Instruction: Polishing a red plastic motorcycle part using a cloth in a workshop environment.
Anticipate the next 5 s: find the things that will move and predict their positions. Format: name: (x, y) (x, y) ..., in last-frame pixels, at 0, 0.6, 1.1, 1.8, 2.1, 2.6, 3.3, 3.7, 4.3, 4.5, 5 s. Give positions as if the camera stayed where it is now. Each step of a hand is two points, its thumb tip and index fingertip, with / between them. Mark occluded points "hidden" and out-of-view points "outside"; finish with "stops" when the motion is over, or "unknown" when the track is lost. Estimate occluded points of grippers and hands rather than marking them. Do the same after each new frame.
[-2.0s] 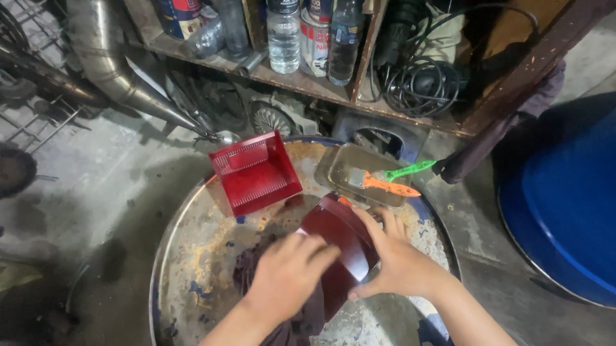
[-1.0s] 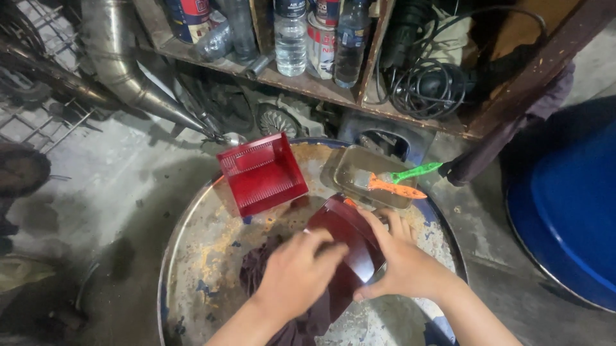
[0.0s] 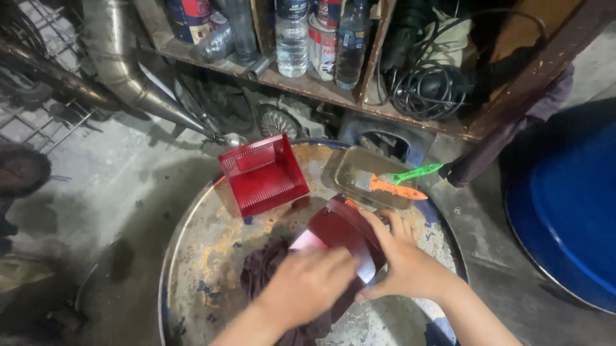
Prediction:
dark purple cloth: (274, 288) (274, 288) (275, 289) (274, 286) (281, 296) (289, 305) (276, 287) (282, 295) (276, 285) (282, 293) (285, 293)
left hand: (346, 271)/(355, 263) (350, 282)/(359, 270) (358, 268)/(360, 267) (359, 277)/(372, 271) (341, 249)/(352, 236) (337, 252)/(342, 236) (354, 279)/(367, 270) (342, 268)/(356, 252) (362, 289)/(381, 280) (341, 256)/(361, 238) (352, 243)/(357, 227)
right hand: (355, 304)/(357, 208) (355, 302)/(356, 209) (356, 304)/(357, 208) (357, 302)/(355, 210) (353, 304)/(356, 209) (357, 300)/(358, 209) (361, 294)/(366, 213) (359, 295)/(371, 220) (366, 288)/(373, 222) (357, 296)/(373, 222) (357, 297)/(373, 222)

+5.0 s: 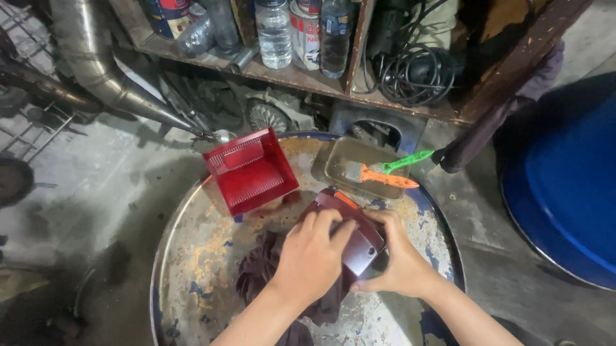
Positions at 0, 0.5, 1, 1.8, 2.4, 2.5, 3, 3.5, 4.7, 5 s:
dark purple cloth: (277, 290) (289, 297) (292, 307) (289, 313) (270, 290) (268, 288) (270, 292) (283, 311) (285, 316) (286, 318)
left hand: (344, 237)/(348, 221) (330, 233)/(335, 214) (334, 258)/(341, 243) (320, 252)/(322, 247) (344, 276)/(346, 266) (346, 277)/(346, 275) (343, 285)/(342, 281) (341, 274)/(335, 269) (315, 255)/(317, 249) (319, 285)/(329, 280)

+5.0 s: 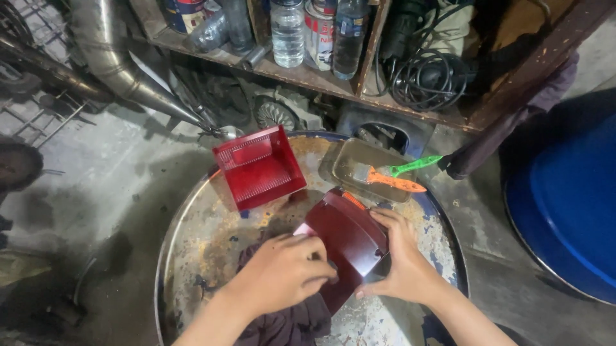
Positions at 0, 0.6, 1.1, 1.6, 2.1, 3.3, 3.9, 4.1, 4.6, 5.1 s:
dark purple cloth: (291, 313) (278, 292) (280, 291) (280, 294) (274, 283) (290, 308) (291, 307) (272, 282) (272, 283) (293, 309)
left hand: (325, 283)/(335, 278) (341, 271)/(338, 274) (339, 262)/(339, 244) (343, 262)/(346, 247) (330, 266)/(351, 249) (318, 249)/(334, 231) (309, 251)/(336, 235) (350, 281)/(360, 264) (344, 284)/(359, 280) (333, 259)/(345, 251)

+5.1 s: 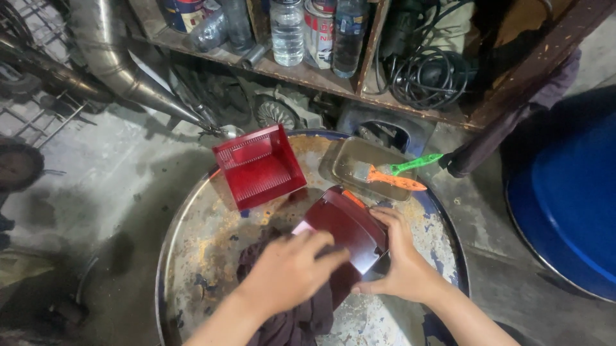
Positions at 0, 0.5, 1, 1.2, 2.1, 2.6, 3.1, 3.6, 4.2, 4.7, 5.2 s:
dark purple cloth: (293, 309) (292, 310) (292, 309) (293, 307) (289, 305) (290, 304) (276, 288) (284, 294) (286, 300) (293, 307) (287, 305)
left hand: (333, 259)/(345, 251) (322, 238)/(322, 234) (323, 239)/(322, 230) (331, 246)/(331, 239) (329, 249)/(333, 241) (328, 250)/(333, 245) (334, 269)/(347, 255) (321, 257)/(339, 236) (336, 252)/(340, 235) (337, 252)/(338, 233) (350, 265)/(352, 242)

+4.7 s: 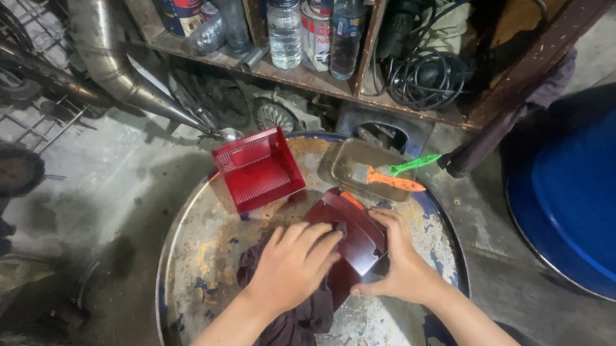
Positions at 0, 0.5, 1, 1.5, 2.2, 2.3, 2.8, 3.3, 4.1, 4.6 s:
dark purple cloth: (293, 309) (287, 307) (272, 286) (276, 275) (285, 305) (273, 282) (284, 303) (272, 285) (290, 304) (291, 309)
left hand: (337, 254)/(337, 235) (349, 267)/(352, 244) (364, 296)/(370, 256) (368, 299)/(370, 250) (335, 271)/(338, 268) (357, 302)/(352, 299) (338, 279)/(351, 271) (356, 281)/(362, 277) (306, 248)/(328, 249) (332, 267)/(335, 265)

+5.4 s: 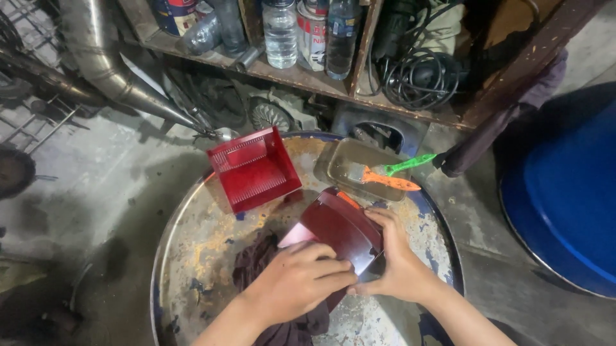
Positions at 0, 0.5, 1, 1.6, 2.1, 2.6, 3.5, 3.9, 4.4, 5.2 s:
dark purple cloth: (274, 295) (277, 300) (280, 306) (276, 306) (287, 313) (285, 313) (284, 312) (284, 316) (285, 315) (270, 295)
left hand: (345, 281)/(348, 279) (337, 286)/(355, 265) (331, 287)/(352, 259) (333, 286)/(353, 243) (330, 265)/(339, 242) (330, 272)/(346, 262) (306, 248)/(312, 233) (314, 262)/(322, 251) (317, 258)/(321, 247) (341, 289)/(345, 282)

